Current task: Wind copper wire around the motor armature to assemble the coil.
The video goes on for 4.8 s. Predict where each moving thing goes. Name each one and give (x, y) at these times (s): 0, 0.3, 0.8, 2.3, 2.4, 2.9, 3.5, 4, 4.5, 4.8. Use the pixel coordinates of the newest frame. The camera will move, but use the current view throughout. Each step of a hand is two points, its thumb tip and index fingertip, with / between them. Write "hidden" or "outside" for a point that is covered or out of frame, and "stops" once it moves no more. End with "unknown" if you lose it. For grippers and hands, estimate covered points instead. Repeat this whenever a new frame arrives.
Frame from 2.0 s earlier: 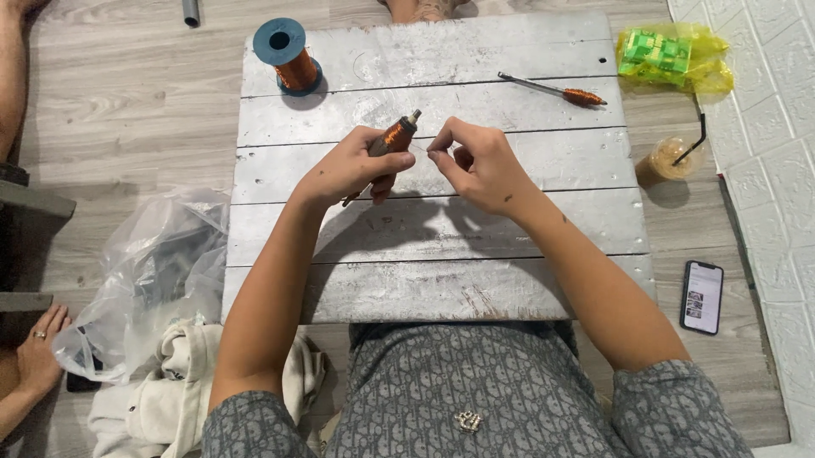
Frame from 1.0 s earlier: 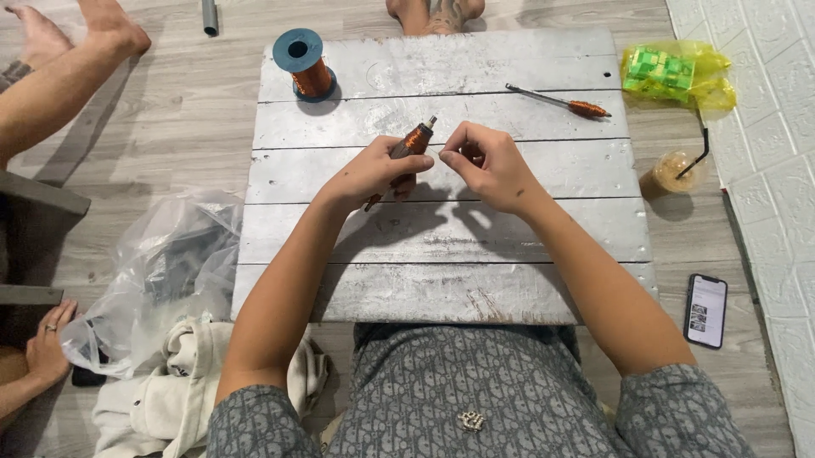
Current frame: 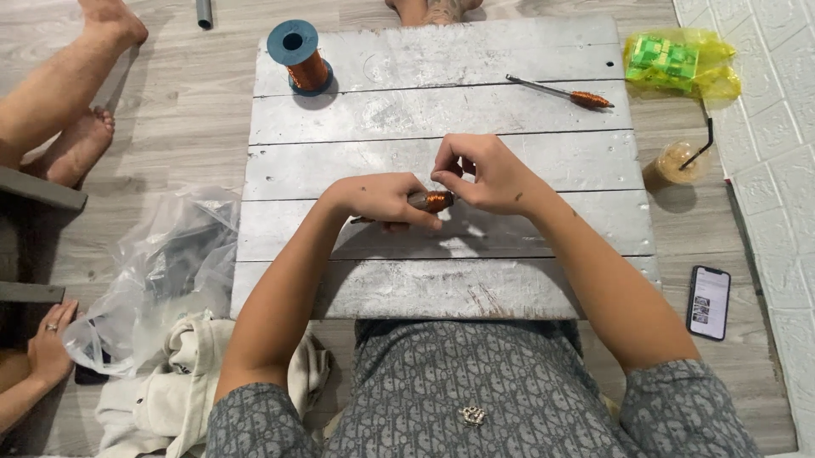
motor armature with copper windings: (416, 204) (407, 171) (400, 145) (394, 137) (394, 137) (384, 129) (380, 125) (387, 137) (407, 157) (418, 161)
left hand: (441, 227)/(413, 229) (436, 187)/(414, 196) (427, 125)/(417, 157) (419, 126)/(411, 153) (419, 125)/(411, 153) (408, 117)/(401, 147) (401, 115)/(396, 144) (412, 127)/(402, 152) (433, 152)/(418, 172) (446, 160)/(429, 179)
right hand: (437, 175)/(438, 177) (439, 174)/(441, 176) (436, 152)/(435, 144) (447, 143)/(454, 139) (447, 144)/(454, 142) (448, 149)/(451, 147) (444, 160)/(448, 156) (449, 144)/(452, 142) (455, 134)/(465, 135) (452, 139)/(462, 139)

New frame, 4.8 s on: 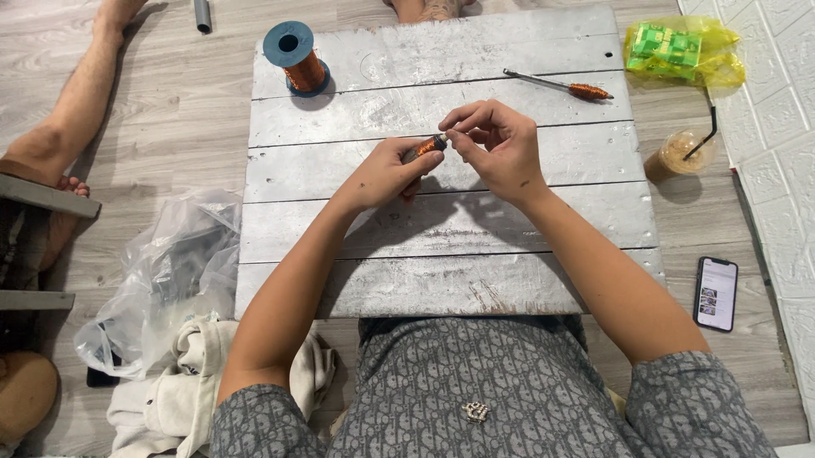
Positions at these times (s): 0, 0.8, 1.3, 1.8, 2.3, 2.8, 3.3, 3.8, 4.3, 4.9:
motor armature with copper windings: (415, 156) (413, 153) (418, 155) (414, 159) (401, 153) (408, 160) (391, 143) (386, 141) (394, 145) (395, 143)
left hand: (443, 155)/(427, 175) (440, 152)/(425, 172) (444, 156)/(426, 176) (443, 161)/(424, 180) (429, 157)/(416, 175) (434, 167)/(414, 173) (419, 146)/(402, 156) (410, 143)/(394, 154) (420, 147)/(398, 154) (419, 144)/(402, 157)
right hand: (447, 133)/(457, 133) (446, 131)/(449, 128) (462, 122)/(453, 108) (471, 122)/(455, 121) (464, 123)/(461, 118) (474, 124)/(474, 125) (481, 120)/(483, 124) (478, 127)/(481, 128) (486, 108)/(480, 111) (438, 149)/(431, 133)

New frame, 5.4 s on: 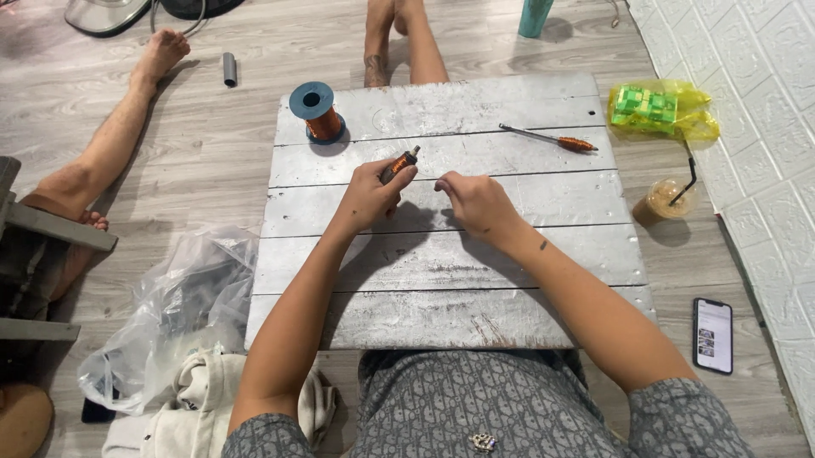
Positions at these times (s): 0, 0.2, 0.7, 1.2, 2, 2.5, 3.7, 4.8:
motor armature with copper windings: (391, 172) (388, 169) (379, 163) (366, 159) (400, 184) (401, 177) (427, 184) (437, 186)
left hand: (416, 168)/(404, 192) (411, 165)/(399, 189) (403, 157)/(392, 180) (389, 153)/(382, 175) (424, 183)/(410, 197) (424, 177)/(427, 172) (429, 169)/(439, 168) (432, 167)/(443, 158)
right hand: (439, 183)/(443, 190) (445, 182)/(444, 199) (448, 177)/(440, 200) (467, 156)/(454, 149) (431, 189)/(426, 193) (431, 185)/(431, 192) (421, 198)/(416, 196) (440, 178)/(439, 207)

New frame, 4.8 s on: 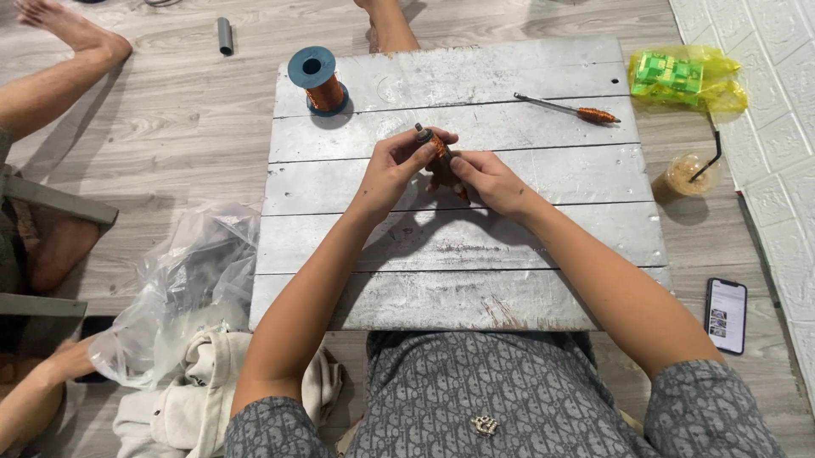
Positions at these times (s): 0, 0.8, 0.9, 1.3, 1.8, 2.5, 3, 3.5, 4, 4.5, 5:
motor armature with copper windings: (442, 163) (442, 155) (443, 156) (450, 157) (444, 153) (447, 149) (453, 140) (454, 144) (453, 144) (455, 144) (455, 155)
left hand: (437, 142)/(449, 132) (433, 132)/(443, 121) (427, 131)/(436, 126) (440, 136)/(444, 127) (437, 132)/(447, 120) (413, 121)/(426, 104) (440, 152)/(437, 100) (437, 145)/(437, 116) (416, 127)/(431, 129) (417, 140)/(417, 145) (423, 144)/(417, 154)
right hand: (446, 155)/(444, 185) (433, 169)/(451, 147) (435, 167)/(454, 145) (438, 170)/(462, 148) (445, 157)/(444, 170) (437, 163)/(447, 141) (456, 143)/(446, 146) (461, 141)/(450, 167) (461, 140)/(449, 153) (454, 142)/(452, 146) (447, 173)/(464, 147)

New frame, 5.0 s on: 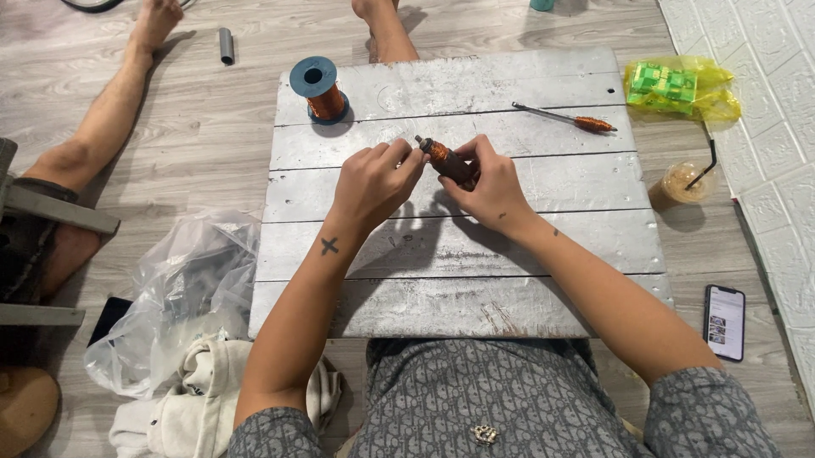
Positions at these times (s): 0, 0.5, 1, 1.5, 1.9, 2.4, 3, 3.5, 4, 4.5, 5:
motor armature with copper windings: (451, 164) (435, 180) (432, 182) (434, 182) (431, 180) (430, 176) (444, 177) (445, 180) (447, 174) (454, 172) (454, 154)
left hand: (418, 153)/(413, 163) (423, 170)/(422, 172) (422, 169)/(424, 168) (411, 148)/(410, 143) (412, 188)/(419, 171) (417, 186)/(418, 172) (421, 184)/(421, 170) (418, 185)/(423, 173) (430, 182)/(428, 165) (443, 184)/(430, 168) (437, 181)/(414, 160)
right hand: (443, 181)/(460, 156) (443, 198)/(430, 164) (448, 198)/(423, 173) (446, 196)/(417, 180) (448, 195)/(422, 176) (445, 194)/(422, 171) (452, 184)/(454, 161) (449, 195)/(454, 168) (458, 171)/(459, 171) (463, 175)/(464, 171) (529, 129)/(517, 117)

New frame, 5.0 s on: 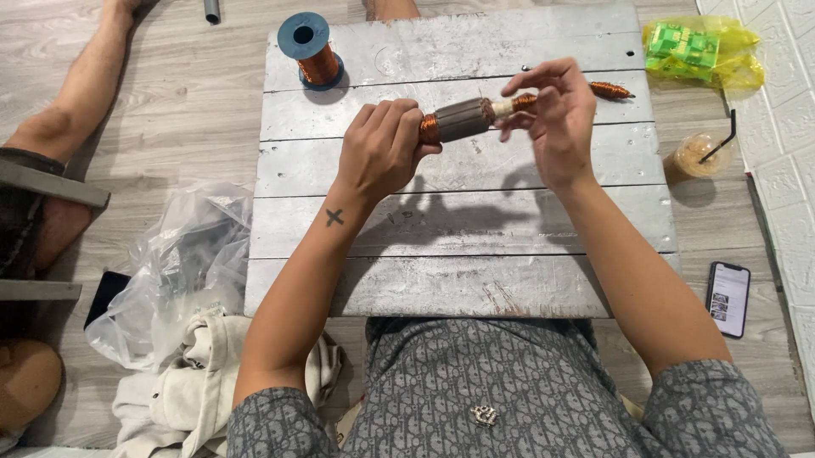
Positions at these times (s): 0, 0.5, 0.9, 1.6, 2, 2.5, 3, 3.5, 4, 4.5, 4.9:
motor armature with copper windings: (461, 120) (479, 111) (470, 116) (480, 125) (472, 143) (439, 139) (453, 157) (455, 148) (469, 163) (461, 145) (467, 159)
left hand: (442, 149)/(417, 126) (466, 139)/(445, 132) (464, 147)/(475, 141) (475, 156)/(491, 149) (474, 188)/(486, 194) (482, 178)/(467, 189) (472, 162)/(459, 178) (485, 173)/(464, 191) (498, 198)/(478, 208) (484, 165)/(467, 199) (492, 201)/(482, 189)
right hand: (545, 91)/(531, 78) (465, 120)/(463, 98) (475, 128)/(473, 88) (480, 138)/(477, 97) (479, 162)/(462, 116) (443, 173)/(435, 108) (433, 183)/(422, 149) (421, 167)/(445, 116) (466, 187)/(444, 144) (442, 165)/(454, 135) (463, 181)/(448, 139)

